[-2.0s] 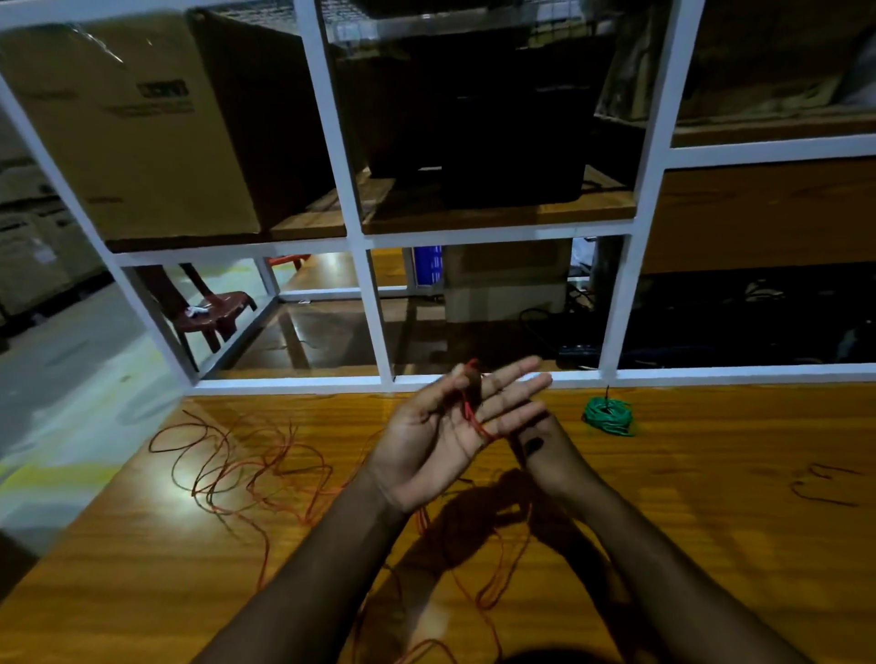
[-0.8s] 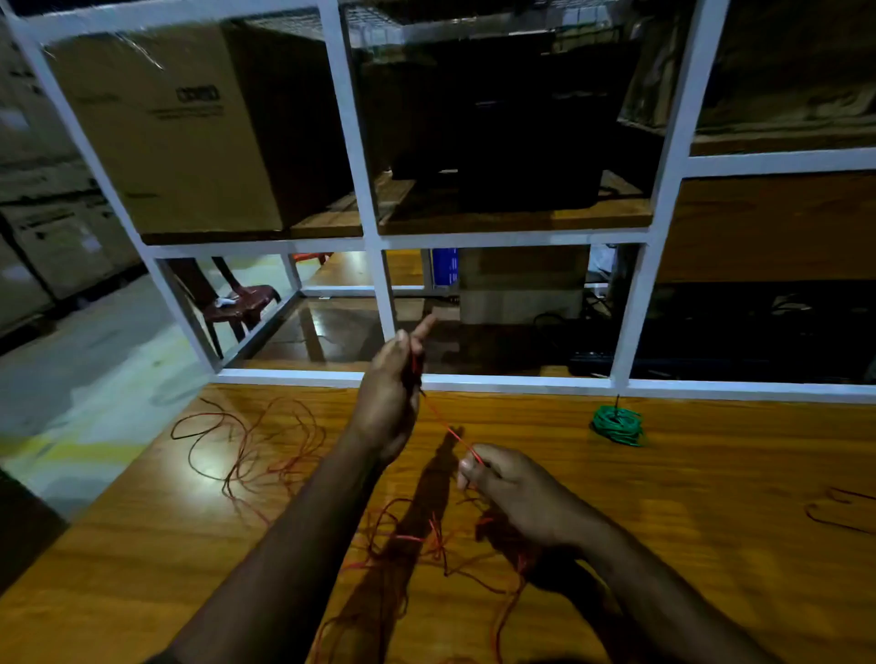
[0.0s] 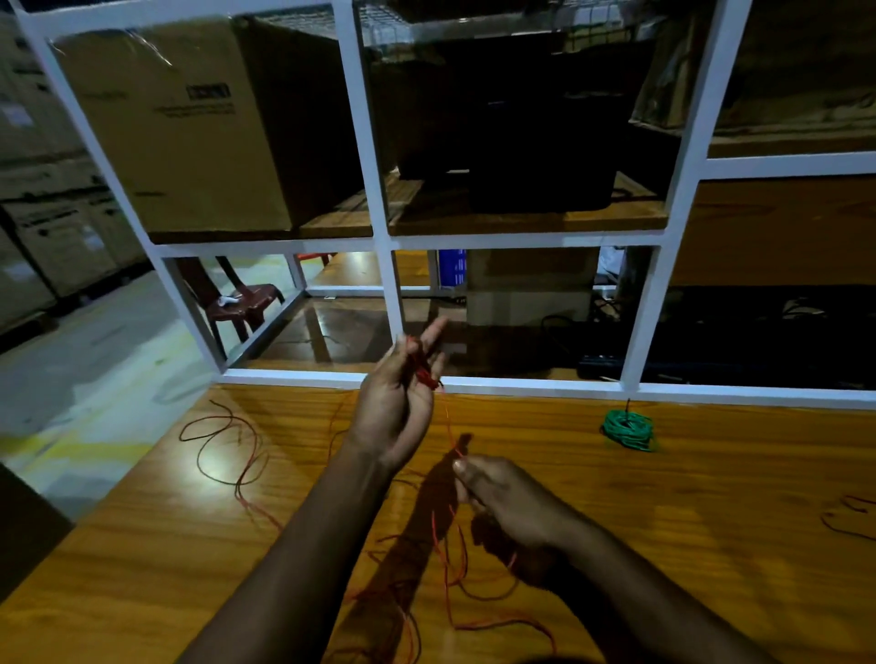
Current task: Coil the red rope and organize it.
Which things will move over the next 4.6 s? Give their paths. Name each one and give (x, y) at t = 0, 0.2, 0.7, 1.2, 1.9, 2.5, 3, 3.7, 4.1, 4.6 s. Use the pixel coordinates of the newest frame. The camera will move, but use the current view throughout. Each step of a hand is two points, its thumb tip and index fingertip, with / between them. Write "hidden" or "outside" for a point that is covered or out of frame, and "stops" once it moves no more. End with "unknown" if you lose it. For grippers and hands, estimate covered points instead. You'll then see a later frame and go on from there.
red rope: (428, 381) (453, 431) (466, 403) (432, 415) (450, 387) (493, 408) (416, 353) (465, 352) (386, 294) (485, 324)
left hand: (412, 342)/(427, 327) (441, 372)/(459, 401) (457, 373)/(474, 400) (408, 347)/(446, 353) (430, 338)/(452, 344) (483, 388)/(491, 438) (388, 317)/(419, 315) (433, 324)/(431, 353) (348, 273)/(343, 303) (451, 299)/(447, 328)
right hand: (456, 455)/(458, 496) (452, 446)/(462, 472) (505, 370)/(508, 397) (440, 456)/(438, 479) (474, 419)/(470, 458) (517, 364)/(517, 386) (460, 471)/(463, 493) (525, 428)/(515, 417) (540, 424)/(527, 417) (463, 394)/(459, 374)

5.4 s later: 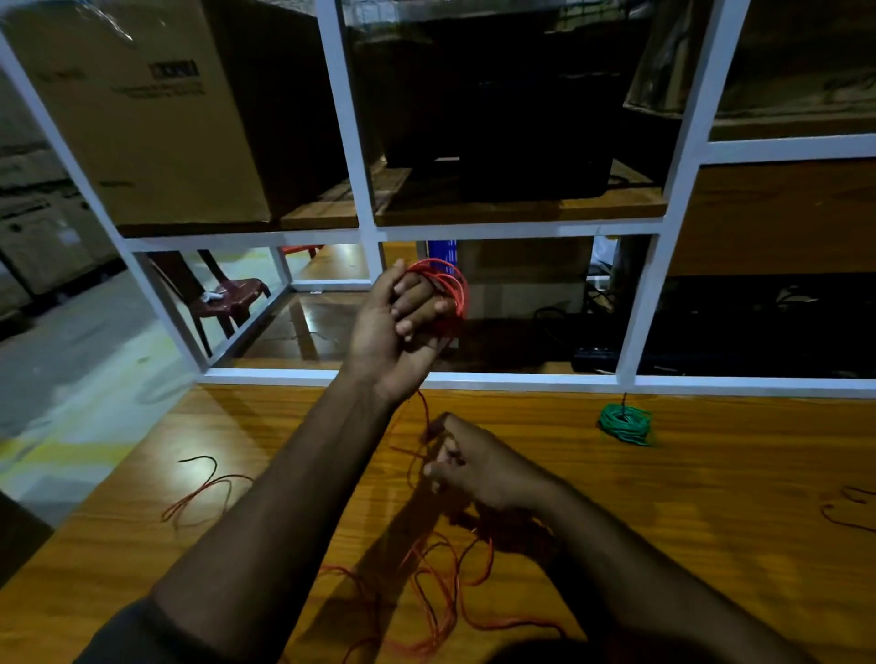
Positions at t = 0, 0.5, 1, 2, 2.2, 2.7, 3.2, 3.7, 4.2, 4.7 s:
red rope: (449, 286) (297, 226) (318, 240) (469, 342) (447, 323) (423, 370) (504, 393) (458, 344) (467, 331) (481, 345)
left hand: (407, 263)/(400, 294) (253, 212)/(246, 234) (282, 226)/(277, 245) (441, 309)/(430, 328) (424, 283)/(433, 291) (412, 300)/(439, 317) (501, 364)/(481, 404) (429, 332)/(431, 358) (418, 344)/(419, 369) (484, 336)/(480, 373)
right hand: (417, 463)/(418, 443) (562, 332)/(555, 342) (499, 335)/(502, 364) (541, 314)/(521, 319) (466, 382)/(452, 397) (461, 404)/(456, 430) (534, 319)/(535, 371) (479, 365)/(510, 415) (587, 312)/(580, 355) (498, 397)/(480, 374)

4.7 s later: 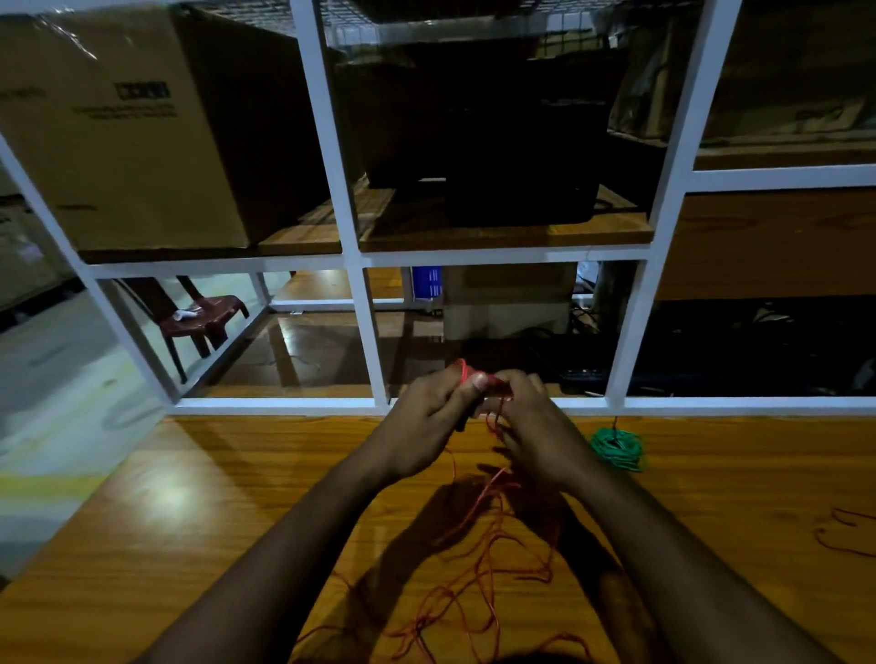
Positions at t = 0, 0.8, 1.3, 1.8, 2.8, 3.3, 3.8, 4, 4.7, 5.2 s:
red rope: (474, 379) (455, 371) (443, 371) (479, 366) (452, 389) (449, 393) (431, 375) (422, 361) (396, 307) (515, 335)
left hand: (479, 374)/(475, 412) (431, 370)/(447, 402) (408, 362)/(409, 385) (430, 340)/(437, 355) (435, 345)/(446, 364) (475, 405)/(469, 428) (457, 373)/(444, 404) (442, 359)/(437, 386) (425, 304)/(418, 335) (552, 330)/(538, 372)
right hand: (491, 431)/(472, 407) (527, 373)/(535, 354) (522, 383)/(518, 372) (520, 393)/(514, 392) (497, 400)/(496, 418) (487, 429)/(482, 424) (543, 401)/(519, 382) (541, 409)/(525, 384) (562, 450)/(542, 453) (554, 418)/(570, 385)

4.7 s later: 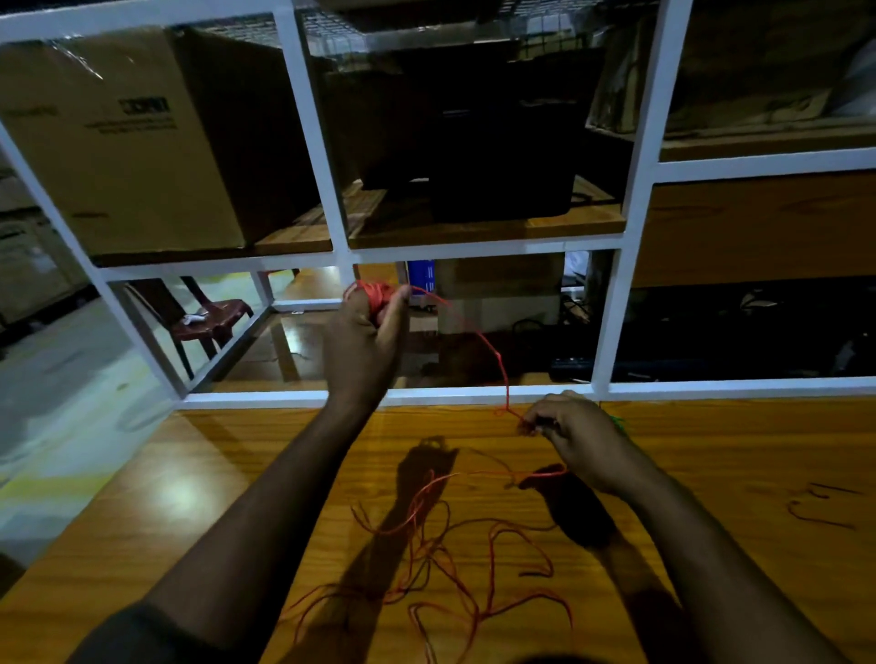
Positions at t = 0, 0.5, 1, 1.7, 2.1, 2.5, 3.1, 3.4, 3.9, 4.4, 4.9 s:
red rope: (376, 296) (486, 318) (452, 307) (380, 351) (349, 329) (346, 342) (420, 384) (480, 424) (437, 403) (445, 398) (434, 377)
left hand: (401, 291)/(396, 320) (515, 311)/(504, 350) (477, 288)/(486, 323) (398, 343)/(395, 371) (372, 322)/(369, 345) (367, 331)/(369, 354) (440, 368)/(437, 398) (461, 381)/(456, 418) (427, 374)/(446, 381) (461, 401)/(457, 433) (419, 343)/(453, 357)
right hand: (537, 427)/(517, 429) (525, 395)/(541, 365) (555, 391)/(547, 387) (537, 391)/(524, 392) (525, 392)/(501, 402) (555, 389)/(529, 377) (613, 362)/(589, 335) (497, 395)/(486, 385) (451, 446)/(453, 489) (477, 404)/(480, 401) (457, 442)/(454, 448)

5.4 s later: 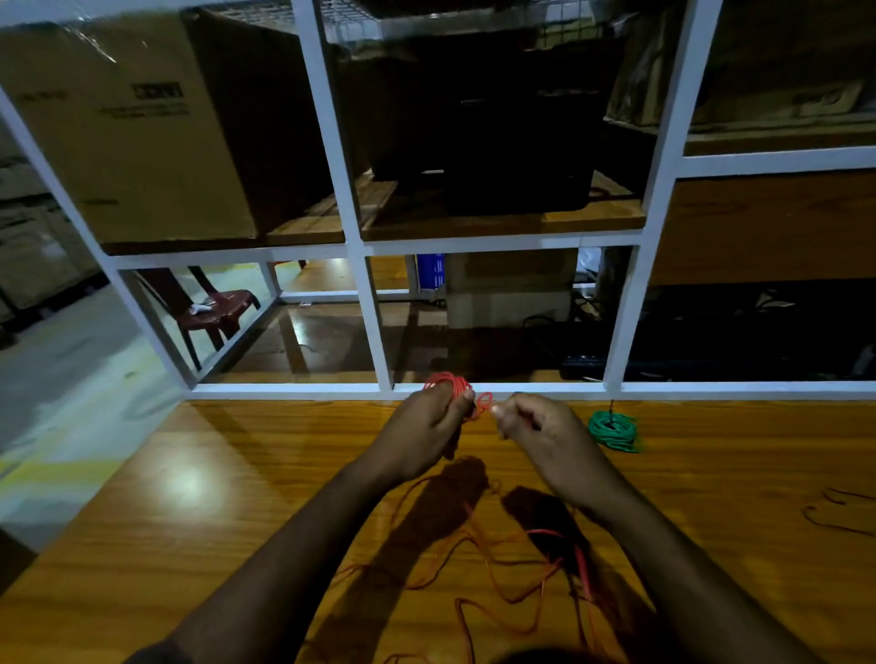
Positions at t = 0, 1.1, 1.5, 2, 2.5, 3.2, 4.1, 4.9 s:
red rope: (449, 383) (430, 374) (474, 364) (438, 377) (427, 308) (486, 392) (467, 402) (434, 384)
left hand: (472, 390)/(467, 419) (447, 379)/(445, 400) (439, 339)/(462, 351) (453, 379)/(460, 406) (375, 284)/(381, 311) (461, 353)/(472, 390) (452, 358)/(445, 410) (415, 344)/(449, 347)
right hand: (492, 402)/(500, 433) (496, 384)/(506, 409) (517, 370)/(518, 400) (475, 393)/(475, 407) (489, 384)/(497, 417) (502, 352)/(518, 386) (504, 349)/(505, 371) (460, 435)/(466, 456)

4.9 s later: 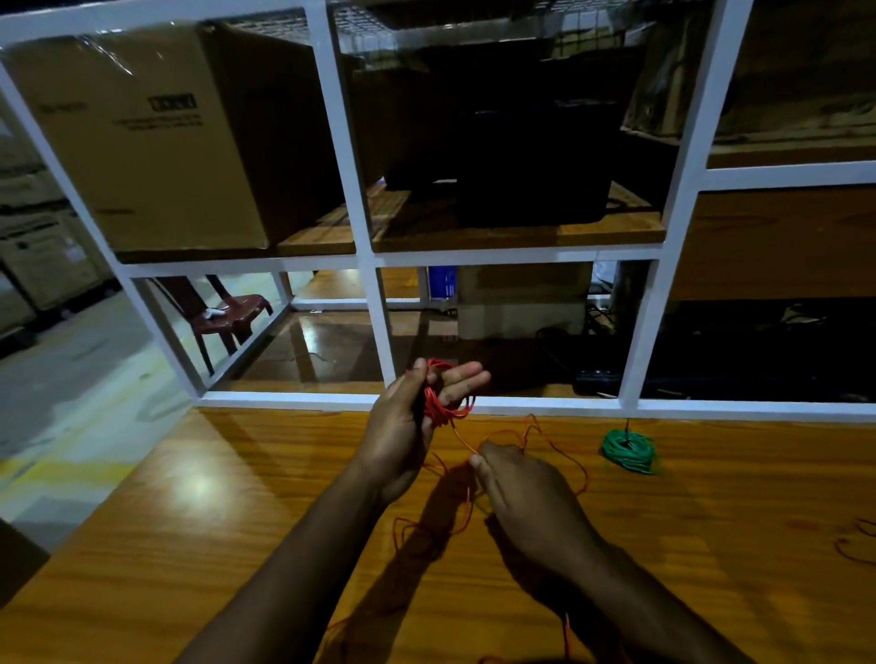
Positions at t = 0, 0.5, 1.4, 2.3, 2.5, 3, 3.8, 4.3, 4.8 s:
red rope: (443, 403) (450, 395) (489, 445) (586, 542) (613, 541) (604, 516) (552, 502) (539, 483) (535, 496)
left hand: (425, 362)/(459, 364) (453, 388)/(474, 411) (472, 412)/(502, 443) (542, 440)/(575, 510) (557, 440)/(606, 508) (530, 469)/(585, 508) (488, 471)/(552, 496) (482, 452)/(556, 478) (512, 466)/(544, 488)
right hand: (470, 457)/(476, 480) (464, 466)/(460, 444) (468, 455)/(465, 403) (567, 490)/(581, 494) (599, 482)/(609, 489) (614, 550)/(640, 519) (561, 543)/(551, 525) (531, 520)/(539, 506) (557, 498)/(557, 496)

